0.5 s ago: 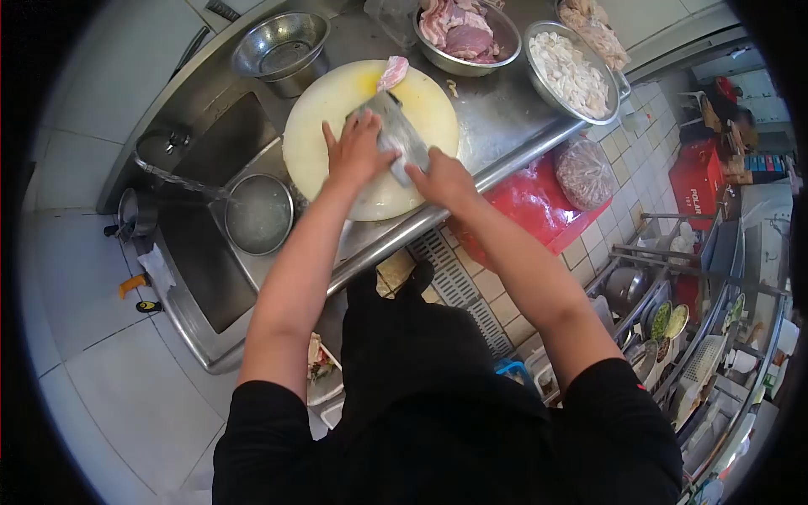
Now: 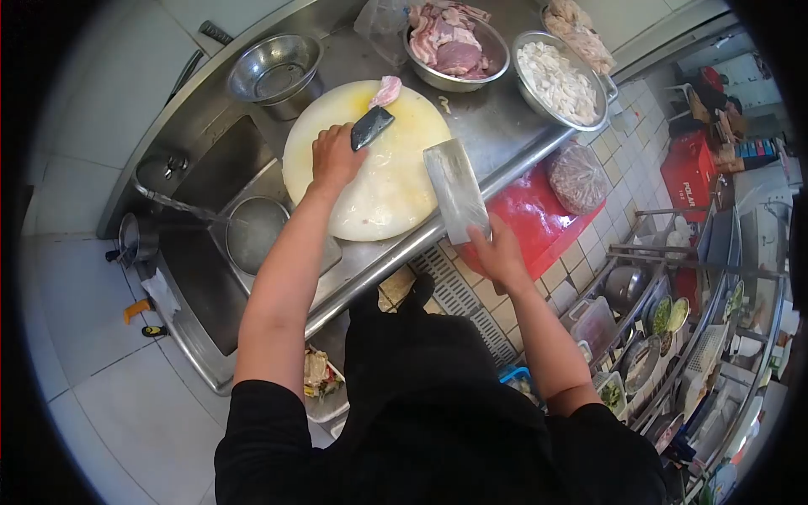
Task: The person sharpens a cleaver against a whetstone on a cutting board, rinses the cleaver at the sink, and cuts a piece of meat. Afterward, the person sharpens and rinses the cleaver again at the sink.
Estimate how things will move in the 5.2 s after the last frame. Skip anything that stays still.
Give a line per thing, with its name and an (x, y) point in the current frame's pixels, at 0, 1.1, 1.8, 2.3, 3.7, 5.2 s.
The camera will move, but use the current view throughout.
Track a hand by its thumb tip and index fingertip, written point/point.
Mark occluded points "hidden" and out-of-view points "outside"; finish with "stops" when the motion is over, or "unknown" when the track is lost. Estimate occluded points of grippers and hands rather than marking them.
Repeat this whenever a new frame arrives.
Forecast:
steel cleaver: (456, 191) (405, 241) (424, 219) (454, 201) (411, 223) (418, 235)
dark rectangular whetstone: (371, 128) (427, 201) (407, 179) (400, 203) (383, 196) (383, 196)
left hand: (367, 150)/(354, 126) (351, 202)/(382, 186) (382, 197)/(374, 187) (392, 217)/(373, 193) (405, 226)/(383, 180) (416, 245)/(394, 199)
right hand: (472, 228)/(479, 219) (447, 293)/(445, 262) (455, 277)/(457, 248) (477, 247)/(475, 241) (423, 246)/(433, 232) (432, 262)/(446, 253)

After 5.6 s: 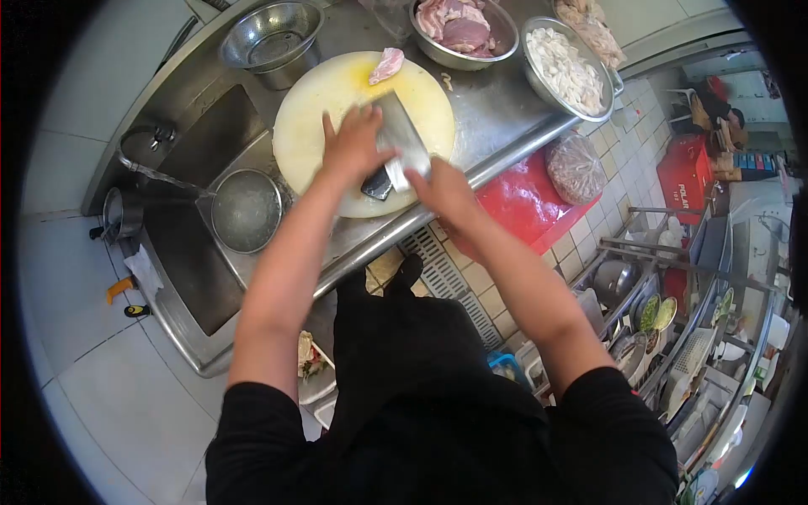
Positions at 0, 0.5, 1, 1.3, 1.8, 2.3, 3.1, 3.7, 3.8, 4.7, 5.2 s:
steel cleaver: (396, 140) (393, 63) (421, 181) (308, 217) (344, 205) (327, 171) (169, 177) (172, 191) (168, 193) (191, 189) (435, 146)
left hand: (398, 162)/(378, 116) (400, 77)/(381, 28) (413, 204)/(403, 177) (314, 241)/(296, 219) (337, 229)/(323, 208) (226, 206)/(209, 198) (169, 196)/(164, 197) (178, 178)/(187, 161) (177, 178)/(187, 160) (177, 174)/(190, 160) (279, 156)/(271, 152)
right hand: (411, 181)/(433, 180) (423, 108)/(433, 102) (466, 212)/(455, 185) (369, 222)/(345, 206) (397, 222)/(379, 202) (372, 218)/(373, 198) (182, 175)/(188, 182) (198, 204)/(192, 190) (194, 204)/(188, 190) (227, 210)/(219, 190) (445, 209)/(454, 187)

